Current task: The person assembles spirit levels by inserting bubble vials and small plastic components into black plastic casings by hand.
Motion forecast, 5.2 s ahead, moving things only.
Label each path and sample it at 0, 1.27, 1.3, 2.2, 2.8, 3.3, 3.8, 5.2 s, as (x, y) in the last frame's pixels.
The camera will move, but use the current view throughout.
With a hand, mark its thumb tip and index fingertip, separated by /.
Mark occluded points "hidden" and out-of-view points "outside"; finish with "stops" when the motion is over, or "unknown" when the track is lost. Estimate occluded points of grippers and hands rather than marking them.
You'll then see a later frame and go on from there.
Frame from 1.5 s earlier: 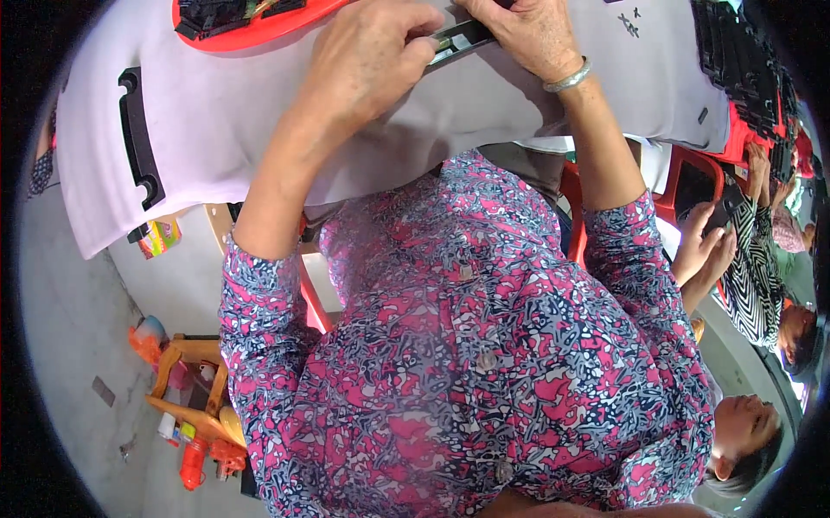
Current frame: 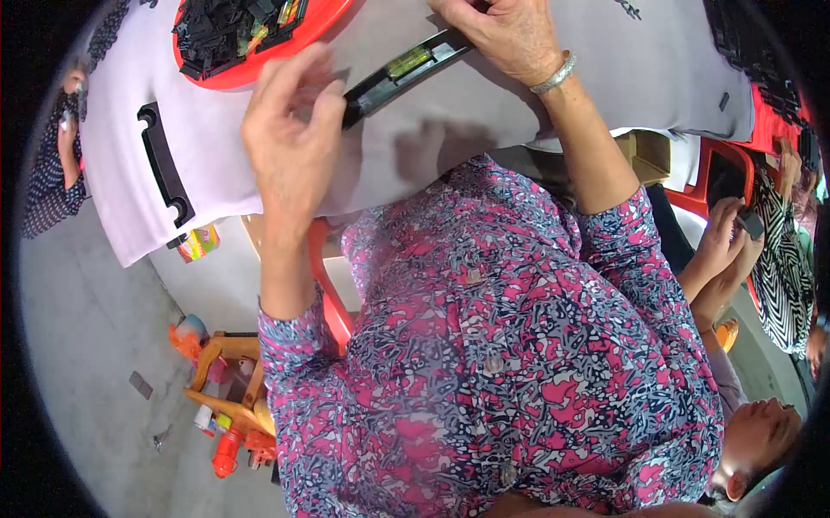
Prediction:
black spirit level casing with green vial: (409, 65) (500, 37) (497, 36) (506, 13) (518, 15) (509, 17) (506, 15) (517, 16)
left hand: (334, 87)/(326, 50) (442, 63)/(436, 31) (441, 63)/(434, 32) (440, 38)/(432, 3) (448, 35)/(439, 2) (436, 41)/(433, 5) (438, 38)/(430, 5) (455, 36)/(443, 2)
right hand: (442, 1)/(449, 4) (562, 2)/(563, 5) (556, 3)/(559, 7) outside outside outside outside outside

